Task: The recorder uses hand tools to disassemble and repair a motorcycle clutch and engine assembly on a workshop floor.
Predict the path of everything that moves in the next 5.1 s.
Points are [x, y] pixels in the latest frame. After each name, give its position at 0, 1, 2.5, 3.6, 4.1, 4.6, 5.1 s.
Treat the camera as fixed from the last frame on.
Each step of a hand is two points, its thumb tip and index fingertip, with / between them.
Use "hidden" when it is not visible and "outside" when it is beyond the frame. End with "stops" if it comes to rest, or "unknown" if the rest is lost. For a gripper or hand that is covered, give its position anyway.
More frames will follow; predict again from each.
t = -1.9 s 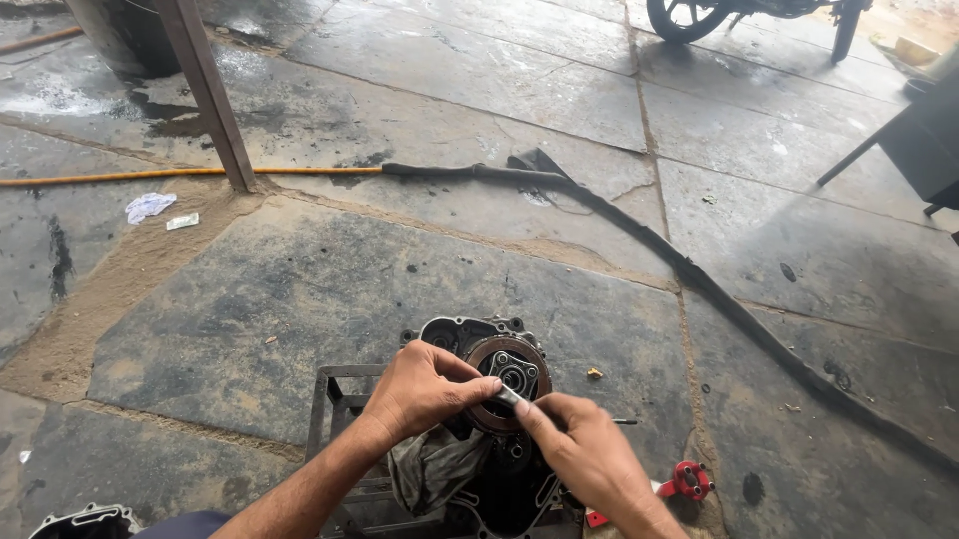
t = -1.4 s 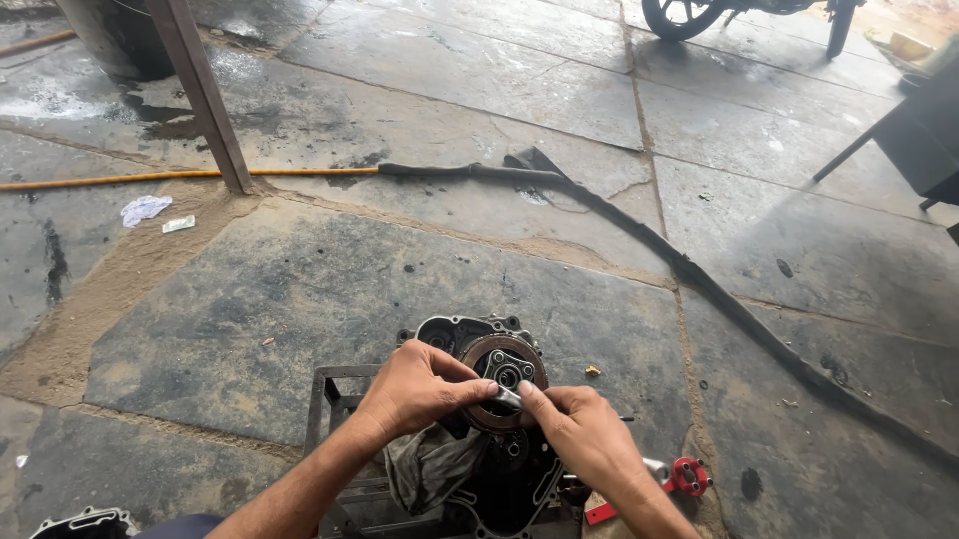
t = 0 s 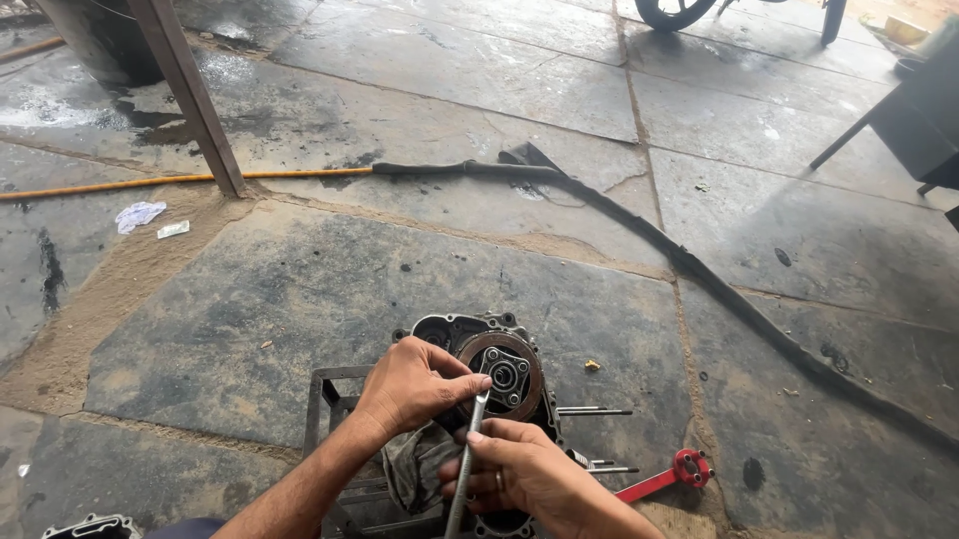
silver socket wrench: [466, 464] [587, 377] hidden hidden hidden hidden hidden
left hand: [484, 385]/[465, 384] [478, 398]/[477, 388] [498, 411]/[505, 361] [490, 408]/[491, 337] [489, 408]/[491, 337] [482, 416]/[481, 340] [454, 433]/[453, 358]
right hand: [477, 427]/[462, 441] [562, 379]/[558, 382] unknown

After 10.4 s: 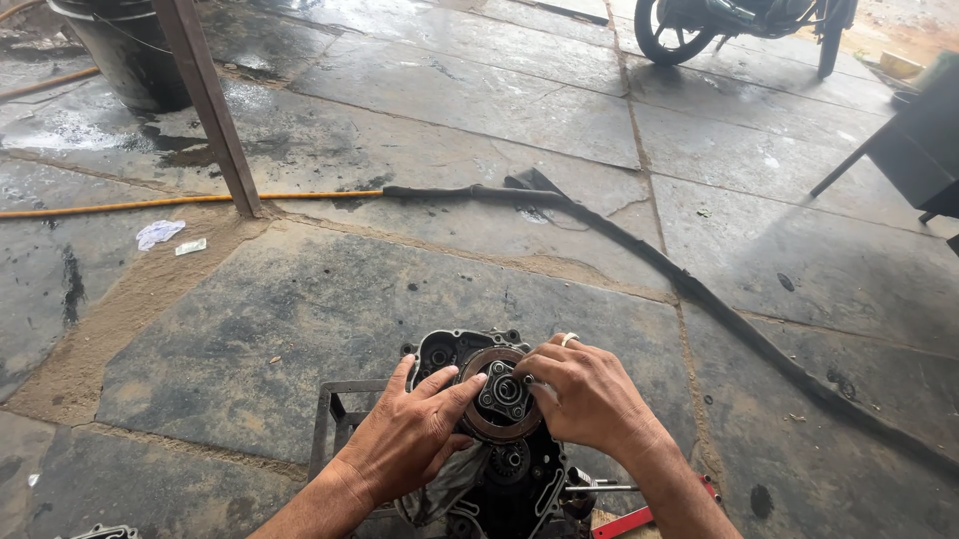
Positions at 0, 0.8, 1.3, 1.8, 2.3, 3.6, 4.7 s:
left hand: [466, 441]/[475, 375] [472, 437]/[475, 378] [476, 413]/[479, 390] [488, 419]/[489, 393] [487, 407]/[492, 389] [480, 408]/[495, 394] [477, 411]/[494, 398]
right hand: [533, 389]/[522, 376] [495, 413]/[506, 399] [501, 396]/[502, 394] [490, 403]/[498, 398] [502, 403]/[504, 396] [500, 400]/[494, 396] [493, 403]/[507, 400]

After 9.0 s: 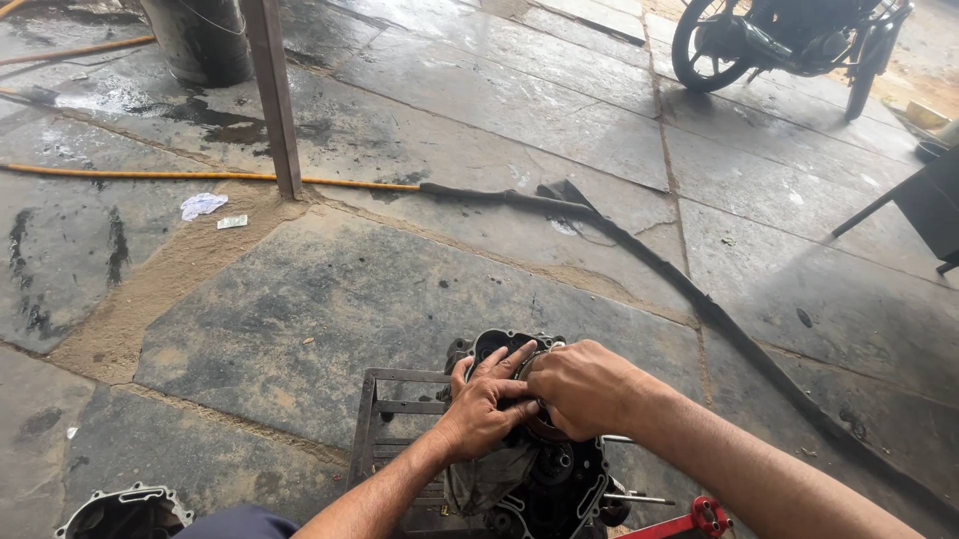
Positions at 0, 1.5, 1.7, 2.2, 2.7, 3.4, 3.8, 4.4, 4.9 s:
left hand: [537, 409]/[544, 395] [535, 411]/[540, 403] [536, 409]/[543, 397] [539, 414]/[544, 393] [553, 425]/[557, 330] [556, 421]/[570, 361] [560, 426]/[566, 362] [557, 427]/[563, 366] [550, 427]/[565, 369]

